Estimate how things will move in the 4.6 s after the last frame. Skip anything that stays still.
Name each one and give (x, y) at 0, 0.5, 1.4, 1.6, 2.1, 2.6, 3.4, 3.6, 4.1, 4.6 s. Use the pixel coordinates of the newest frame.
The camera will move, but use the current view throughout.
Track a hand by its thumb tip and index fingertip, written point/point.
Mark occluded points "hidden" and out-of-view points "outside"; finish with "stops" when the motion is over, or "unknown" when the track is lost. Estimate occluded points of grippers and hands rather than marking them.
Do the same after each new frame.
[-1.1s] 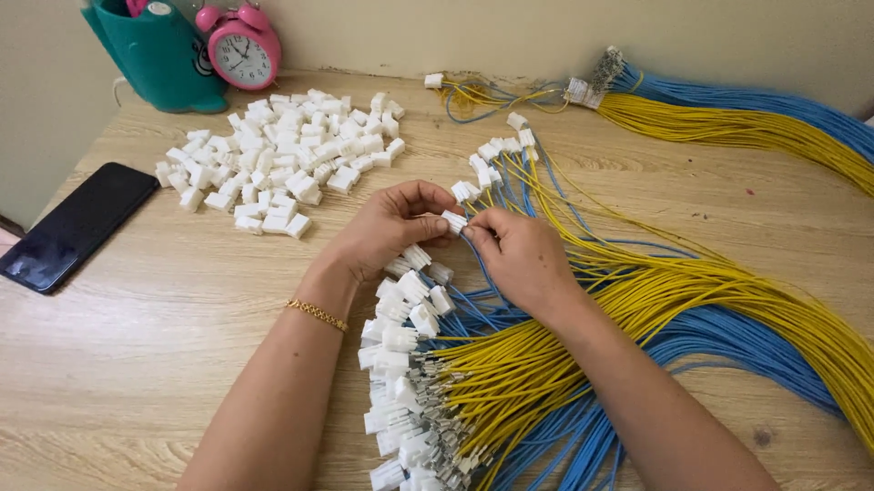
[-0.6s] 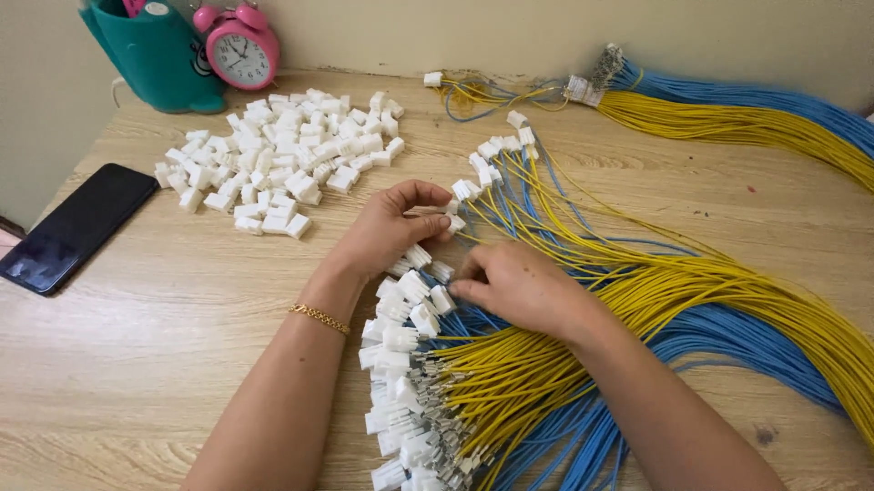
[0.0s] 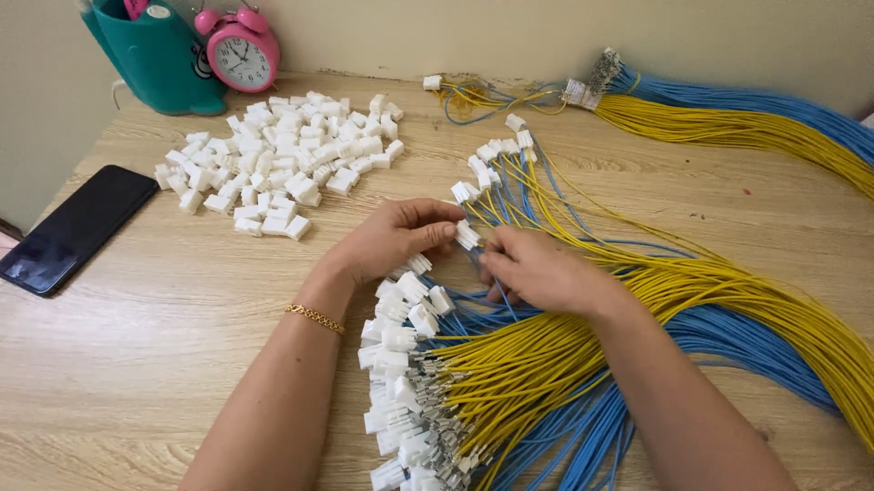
right hand: (479, 255)/(486, 272) (466, 339)/(477, 336) (497, 252)/(495, 256) (501, 247)/(496, 256) (500, 246)/(503, 258) (513, 244)/(505, 251) (494, 245)/(498, 254) (495, 237)/(495, 250) (490, 245)/(497, 253) (479, 240)/(484, 253)

